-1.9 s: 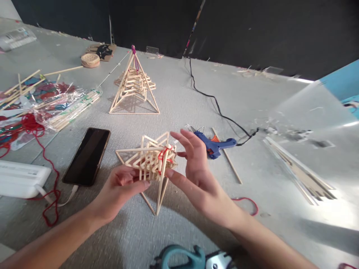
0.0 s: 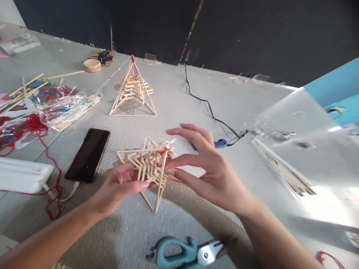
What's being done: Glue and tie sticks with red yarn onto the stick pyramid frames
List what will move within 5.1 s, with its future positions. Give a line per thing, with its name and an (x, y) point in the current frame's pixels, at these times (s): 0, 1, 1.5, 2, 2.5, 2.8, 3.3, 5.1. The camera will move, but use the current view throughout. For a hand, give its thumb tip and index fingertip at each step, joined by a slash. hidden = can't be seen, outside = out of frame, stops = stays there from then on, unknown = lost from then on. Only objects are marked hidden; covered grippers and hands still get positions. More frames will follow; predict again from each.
wooden stick pyramid with red-tied tip: (149, 167) (150, 168) (150, 169) (152, 170) (151, 169) (152, 169) (155, 171) (144, 194)
long red yarn strand: (175, 179) (175, 179) (175, 179) (175, 179) (175, 179) (175, 179) (175, 179) outside
right hand: (170, 168)/(163, 170) (167, 166)/(161, 168) (170, 173)/(164, 169) (184, 172)/(172, 155) (175, 174)/(161, 167) (177, 174)/(163, 170) (219, 155)/(215, 170) unknown

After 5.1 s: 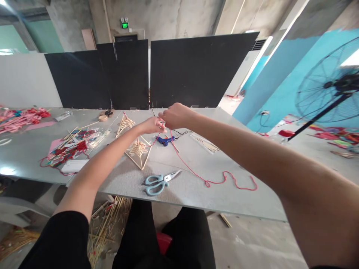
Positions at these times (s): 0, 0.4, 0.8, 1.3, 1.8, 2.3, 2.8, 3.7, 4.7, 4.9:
long red yarn strand: (182, 158) (178, 153) (181, 156) (183, 157) (184, 159) (183, 160) (184, 160) (159, 159) stops
left hand: (167, 133)/(167, 126) (162, 109)/(165, 115) (159, 98)/(162, 106) (159, 98)/(161, 106) (158, 102)/(159, 108) (158, 101)/(158, 107) (156, 106)/(156, 108) (145, 97)/(149, 97) (127, 115)/(130, 117) (127, 127)/(127, 129)
right hand: (168, 123)/(165, 120) (162, 122)/(163, 123) (168, 110)/(172, 118) (164, 106)/(173, 112) (162, 105)/(177, 110) (161, 103)/(176, 109) (164, 102)/(168, 109) (137, 132)/(138, 133) (136, 125)/(137, 128) (136, 124)/(138, 127)

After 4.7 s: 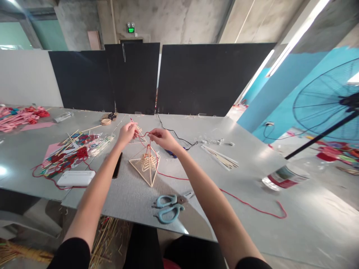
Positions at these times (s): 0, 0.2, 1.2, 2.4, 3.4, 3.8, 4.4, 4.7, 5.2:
left hand: (137, 122)/(140, 124) (136, 136)/(136, 138) (140, 152)/(143, 155) (138, 146)/(143, 147) (146, 146)/(147, 147) (140, 140)/(140, 140) (137, 130)/(136, 125) (155, 138)/(152, 140) (157, 141)/(153, 144)
right hand: (148, 136)/(149, 138) (149, 135)/(151, 138) (149, 136)/(151, 140) (151, 136)/(153, 140) (150, 136)/(152, 139) (150, 136)/(151, 139) (151, 135)/(152, 138) (155, 130)/(155, 133) (155, 129)/(155, 132)

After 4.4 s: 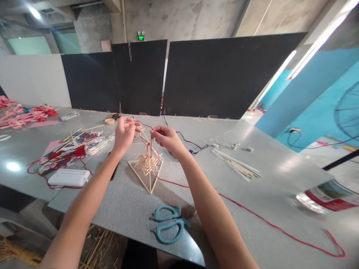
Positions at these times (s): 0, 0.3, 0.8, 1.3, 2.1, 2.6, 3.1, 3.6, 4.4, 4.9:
long red yarn strand: (179, 185) (181, 183) (179, 182) (181, 182) (182, 183) (182, 181) (202, 186) (196, 185) (192, 179) (186, 179)
scissors with light blue handles: (177, 218) (177, 218) (177, 218) (177, 218) (177, 218) (177, 218) (177, 218) (177, 218) (176, 212) (200, 226)
left hand: (135, 125)/(134, 120) (154, 134)/(151, 137) (157, 138)/(153, 142) (158, 124)/(152, 135) (156, 123)/(156, 128) (155, 118)/(155, 122) (154, 115)/(154, 118) (157, 117)/(157, 119) (162, 118)/(162, 122) (159, 117)/(160, 121)
right hand: (150, 131)/(152, 135) (155, 125)/(155, 129) (154, 122)/(154, 128) (157, 122)/(156, 127) (151, 138)/(152, 142) (154, 140)/(153, 142) unknown

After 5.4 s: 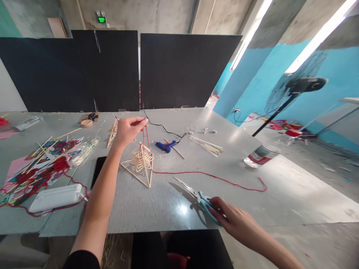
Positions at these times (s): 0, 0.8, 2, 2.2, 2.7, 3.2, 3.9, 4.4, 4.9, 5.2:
scissors with light blue handles: (203, 202) (216, 186) (171, 154) (171, 152) (162, 146) (161, 146) (166, 146) (163, 144) (161, 143) (161, 146)
left hand: (148, 121)/(148, 123) (148, 122)/(149, 125) (149, 124)/(150, 126) (150, 124)/(151, 126) (150, 126)/(151, 127) (150, 127)/(151, 128) (150, 131)/(151, 133) (133, 132)/(138, 121) (148, 134)/(148, 143) (150, 144)/(150, 145)
right hand: (211, 209)/(210, 209) (203, 195)/(205, 192) (172, 163)/(181, 156) (169, 160)/(178, 153) (161, 154)/(171, 148) (163, 150)/(172, 149) (168, 150)/(173, 148) (169, 148)/(173, 147) (167, 148)/(170, 146) (165, 151)/(168, 150)

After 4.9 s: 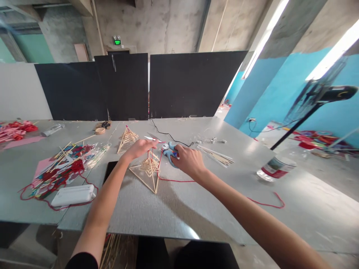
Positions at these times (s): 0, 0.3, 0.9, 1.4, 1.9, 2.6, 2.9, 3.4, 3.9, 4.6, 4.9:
scissors with light blue handles: (168, 149) (167, 152) (174, 158) (174, 158) (170, 152) stops
left hand: (156, 141)/(155, 149) (157, 150)/(157, 151) (154, 142)/(155, 146) stops
right hand: (173, 155)/(176, 153) (171, 157)/(174, 157) (173, 163)/(182, 165) (171, 162)/(181, 163) (168, 157)/(179, 156) (169, 157)/(181, 156) (170, 156)/(182, 156) (172, 155)/(183, 155) (172, 155)/(183, 154) (171, 155)/(182, 154) (168, 156)/(180, 155)

